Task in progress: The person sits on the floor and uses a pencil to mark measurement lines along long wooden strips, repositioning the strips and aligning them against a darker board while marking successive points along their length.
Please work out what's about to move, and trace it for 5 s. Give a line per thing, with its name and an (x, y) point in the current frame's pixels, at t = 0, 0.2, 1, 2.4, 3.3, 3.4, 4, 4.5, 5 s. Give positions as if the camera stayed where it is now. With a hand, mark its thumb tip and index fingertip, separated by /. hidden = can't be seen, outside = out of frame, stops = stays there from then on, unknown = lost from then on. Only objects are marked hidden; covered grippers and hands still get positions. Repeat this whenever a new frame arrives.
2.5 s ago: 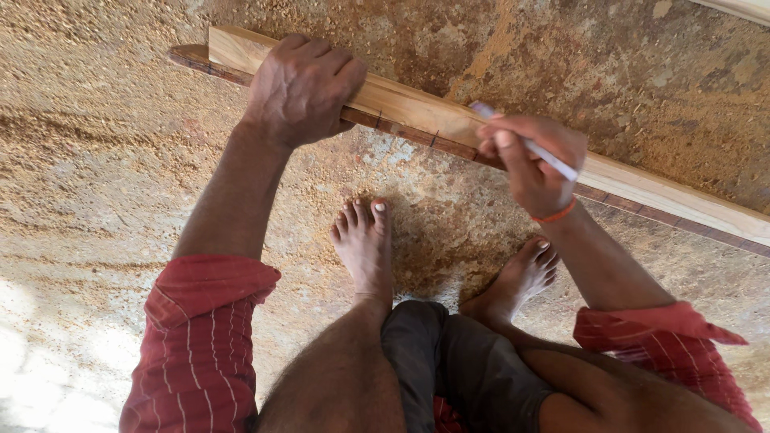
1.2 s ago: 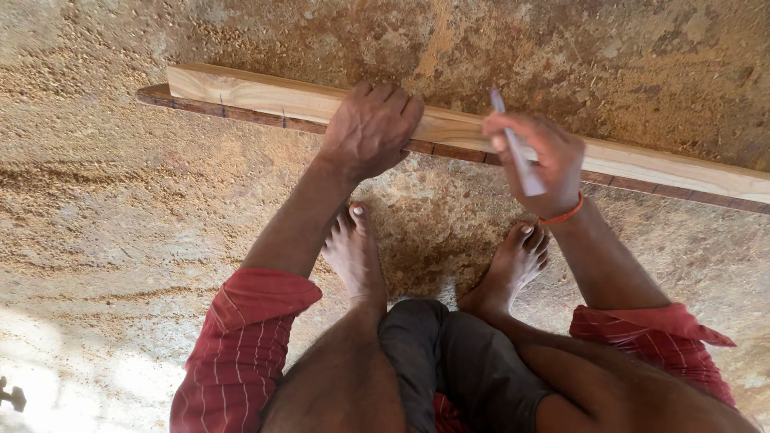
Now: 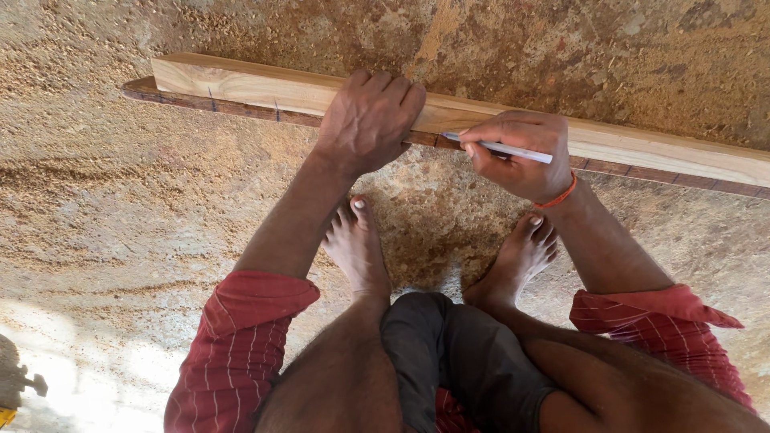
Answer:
white pen: (499, 148) (500, 149) (499, 148) (490, 100) (550, 132) (530, 131) (508, 153) stops
long pale wooden strip: (451, 115) (452, 115) (452, 115) (446, 115) (445, 113) (444, 114) (436, 115) stops
left hand: (403, 113)/(404, 100) (404, 112)/(405, 98) (403, 114)/(405, 97) (370, 100)/(369, 88) (418, 102)/(415, 99) (418, 107)/(415, 101) (419, 107)/(421, 93) stops
right hand: (467, 142)/(465, 135) (469, 142)/(467, 135) (468, 139)/(466, 133) (473, 152)/(474, 107) (529, 129)/(510, 119) (516, 131)/(497, 124) (477, 147)/(479, 139) stops

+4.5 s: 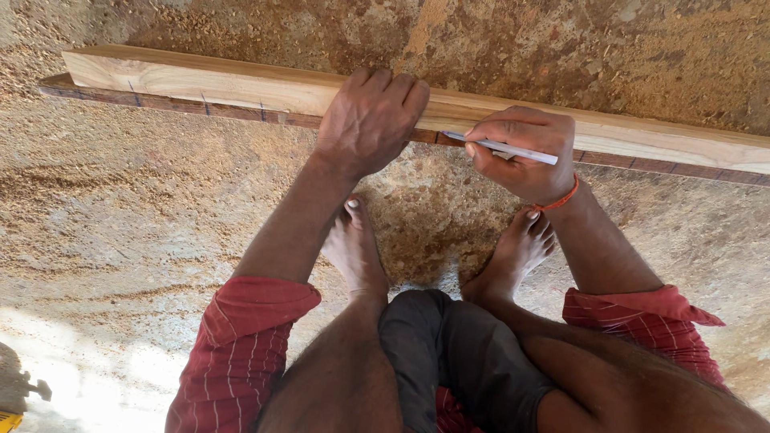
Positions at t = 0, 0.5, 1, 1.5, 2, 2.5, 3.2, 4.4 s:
white pen: (502, 147) (501, 144) (500, 145) (506, 141) (550, 112) (469, 106) (483, 118) (481, 134)
long pale wooden strip: (427, 109) (429, 110) (429, 110) (429, 109) (437, 106) (395, 104) (391, 101) (386, 103)
long dark marked board: (419, 136) (420, 135) (419, 135) (420, 135) (426, 130) (386, 127) stops
left hand: (409, 103)/(410, 90) (410, 101)/(411, 88) (409, 101)/(410, 90) (410, 100)/(409, 90) (409, 95)/(412, 88) (346, 100)/(354, 78) (394, 94)/(393, 93) (393, 101)/(396, 91)
right hand: (469, 142)/(472, 134) (469, 139)/(472, 129) (469, 139)/(473, 129) (475, 137)/(478, 129) (512, 149)/(528, 96) (452, 149)/(452, 98) (487, 143)/(467, 98) (447, 130)/(445, 126)

